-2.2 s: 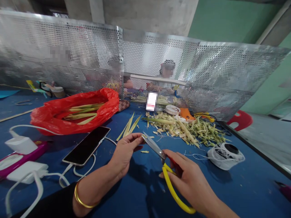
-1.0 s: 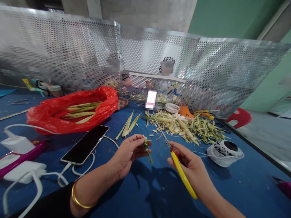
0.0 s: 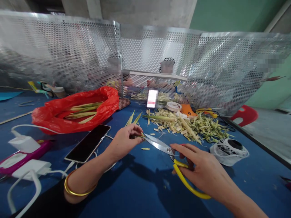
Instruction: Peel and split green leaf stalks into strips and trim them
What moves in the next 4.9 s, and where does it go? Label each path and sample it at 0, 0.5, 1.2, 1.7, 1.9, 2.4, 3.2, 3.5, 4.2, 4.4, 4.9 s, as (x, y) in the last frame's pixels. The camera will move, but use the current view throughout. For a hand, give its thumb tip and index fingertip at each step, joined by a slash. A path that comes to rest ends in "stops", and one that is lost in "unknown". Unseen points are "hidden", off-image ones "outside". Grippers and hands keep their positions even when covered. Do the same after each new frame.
scissors with yellow and red handles: (175, 157) (175, 159) (176, 160) (176, 160) (176, 161) (176, 161) (177, 161) (176, 161) (181, 149) (177, 152) (172, 157)
small woven leaf piece: (139, 136) (139, 137) (140, 136) (141, 136) (141, 136) (141, 136) (143, 137) (143, 137) (144, 137) (147, 142) (149, 143)
left hand: (144, 138)/(143, 133) (144, 140)/(145, 132) (146, 138)/(147, 129) (146, 138)/(147, 130) (146, 138)/(147, 130) (145, 139)/(146, 131) (145, 139)/(143, 138) (145, 139)/(141, 139) (148, 138)/(147, 132) (148, 139)/(149, 137) (150, 138)/(150, 139)
right hand: (182, 163)/(170, 147) (182, 165)/(169, 148) (178, 168)/(170, 149) (178, 168)/(170, 149) (179, 168)/(170, 149) (181, 167)/(170, 149) (185, 165)/(171, 150) (184, 165)/(170, 151) (184, 154)/(178, 140) (181, 156)/(176, 143) (174, 151)/(168, 145)

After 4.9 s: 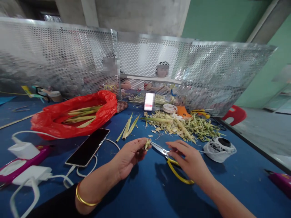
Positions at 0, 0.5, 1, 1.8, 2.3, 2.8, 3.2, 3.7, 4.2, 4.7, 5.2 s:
scissors with yellow and red handles: (169, 156) (187, 159) stops
small woven leaf piece: (147, 144) (150, 151) (154, 149) (153, 156) (155, 150) (154, 151) (154, 152) (155, 152) (155, 153) (154, 153) (151, 149)
left hand: (148, 140)/(149, 141) (153, 146)/(153, 150) (157, 151)/(155, 149) (155, 148)/(152, 152) (155, 149)/(153, 149) (157, 152)/(155, 151) (158, 154)/(156, 153) (157, 152)/(155, 152) (157, 153)/(156, 152) (157, 151)/(155, 152) (152, 145)/(150, 144)
right hand: (170, 151)/(165, 146) (154, 147)/(155, 151) (157, 148)/(157, 151) (153, 151)/(155, 154) (154, 151)/(156, 151) (157, 149)/(157, 153) (157, 149)/(157, 154) (158, 149)/(157, 149) (159, 150)/(159, 152) (156, 148)/(157, 152) (158, 144)/(155, 149)

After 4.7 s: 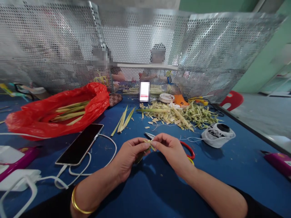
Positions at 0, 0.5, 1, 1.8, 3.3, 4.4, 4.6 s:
scissors with yellow and red handles: (184, 149) (184, 149) (184, 149) (184, 149) (166, 146) (166, 144) (168, 146)
small woven leaf piece: (149, 145) (146, 142) (145, 144) (146, 151) hidden hidden hidden
left hand: (153, 144)/(151, 145) (147, 138)/(145, 137) (150, 142)/(149, 143) (148, 138)/(146, 141) (110, 108)/(112, 120) (146, 107)/(146, 107) unknown
right hand: (152, 141)/(153, 144) (154, 136)/(150, 142) (145, 152)/(147, 159) (143, 156)/(147, 163) (167, 151)/(166, 148) (167, 142)/(166, 143) (169, 137)/(167, 134)

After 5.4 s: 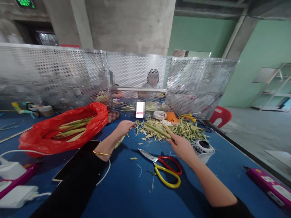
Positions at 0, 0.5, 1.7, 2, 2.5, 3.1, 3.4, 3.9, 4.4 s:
scissors with yellow and red handles: (158, 162) (158, 162) (158, 150) (155, 151) (158, 153) (158, 171) (168, 154) (170, 160) (168, 155)
green leaf stalk: (160, 131) (160, 130) (113, 143) (113, 144) (117, 146) (111, 141) stops
left hand: (136, 122)/(137, 129) (142, 132)/(142, 126) (129, 139)/(131, 138) (130, 139)/(131, 139) (133, 142)/(135, 143) (128, 135)/(127, 136) stops
right hand: (168, 140)/(170, 143) (166, 139)/(169, 146) (162, 160)/(157, 146) (154, 166)/(157, 148) (158, 160)/(158, 149) (158, 174)/(155, 172) (168, 160)/(164, 158) (170, 166)/(165, 161) (169, 161)/(165, 158)

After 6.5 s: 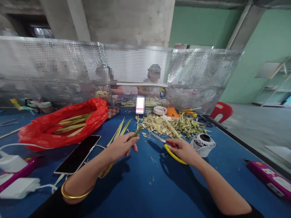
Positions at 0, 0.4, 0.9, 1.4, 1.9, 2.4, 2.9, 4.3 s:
green leaf stalk: (121, 150) (128, 163) (135, 158) (141, 148) (142, 147) (142, 146) (144, 151) (146, 149)
left hand: (140, 136)/(139, 142) (135, 136)/(138, 142) (131, 134)/(135, 136) (146, 146)/(145, 145) (146, 146)/(146, 146) (144, 145)/(144, 146) (146, 150)/(145, 147) (145, 147)/(142, 145)
right hand: (168, 149)/(165, 142) (168, 141)/(167, 137) (135, 163)/(137, 168) (146, 152)/(145, 157) (145, 156)/(145, 158) (144, 152)/(146, 158) (142, 153)/(145, 156) (148, 150)/(153, 156)

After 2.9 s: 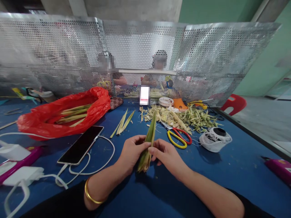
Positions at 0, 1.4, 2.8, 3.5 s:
green leaf stalk: (149, 144) (151, 142) (149, 151) (147, 154)
pale peeled leaf strip: hidden (158, 156) (181, 127) hidden
left hand: (152, 143)/(150, 139) (150, 140)/(147, 138) (152, 146)/(150, 144) (147, 133)/(148, 137)
right hand: (147, 147)/(150, 149) (154, 143)/(159, 150) (179, 130)/(176, 129) (150, 157)/(143, 144)

